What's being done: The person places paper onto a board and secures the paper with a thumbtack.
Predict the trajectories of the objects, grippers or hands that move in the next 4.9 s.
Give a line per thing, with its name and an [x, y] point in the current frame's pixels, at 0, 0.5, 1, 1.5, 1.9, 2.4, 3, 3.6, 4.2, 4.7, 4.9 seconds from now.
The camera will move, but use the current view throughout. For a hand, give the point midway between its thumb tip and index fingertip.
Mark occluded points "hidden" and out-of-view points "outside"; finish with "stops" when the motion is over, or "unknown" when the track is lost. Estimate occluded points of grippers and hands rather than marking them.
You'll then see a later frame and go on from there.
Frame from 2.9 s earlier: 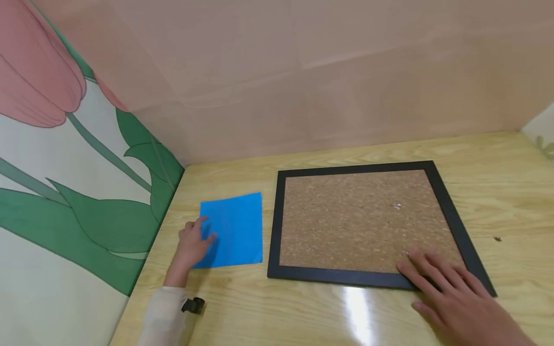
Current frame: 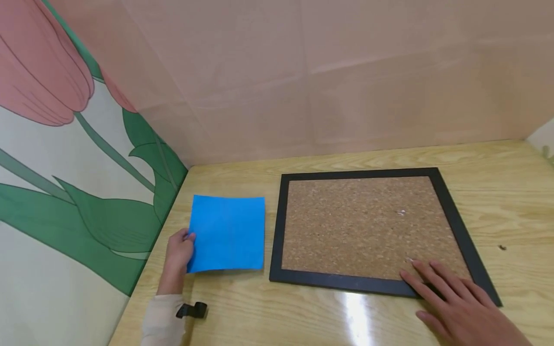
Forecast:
blue square paper sheet: [228, 234] [251, 226] [296, 225] [340, 231] [345, 232] stops
left hand: [206, 232] [230, 223] [274, 222] [316, 224] [325, 223] [323, 224] [318, 224] [334, 262] unknown
right hand: [419, 292] [418, 291] [417, 291] [420, 295] [420, 296] [403, 295] [406, 301] [409, 294] [529, 246] [524, 252] [522, 252]

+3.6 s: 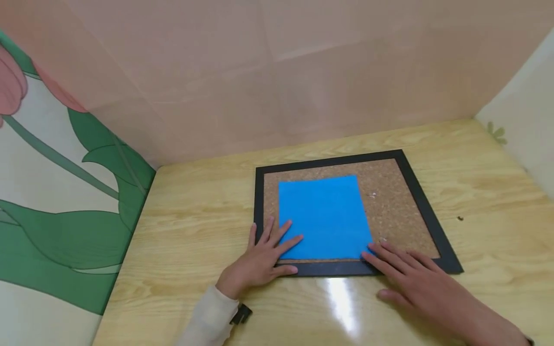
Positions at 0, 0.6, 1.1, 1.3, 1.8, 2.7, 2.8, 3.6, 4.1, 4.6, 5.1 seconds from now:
small metal thumbtack: [461, 218] [461, 218] [461, 218] [462, 221] hidden hidden hidden [452, 218] [448, 216] [457, 210] [471, 210]
right hand: [384, 274] [482, 217] [478, 222] [477, 223] [478, 223] [465, 228] [465, 228] [467, 218] [462, 218] [471, 214] [485, 210]

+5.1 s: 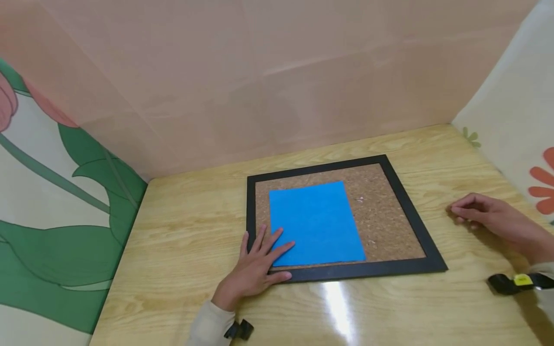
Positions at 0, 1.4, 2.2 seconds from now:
small metal thumbtack: [451, 209] [453, 202] [378, 186]
right hand: [464, 209] [465, 203] [393, 186]

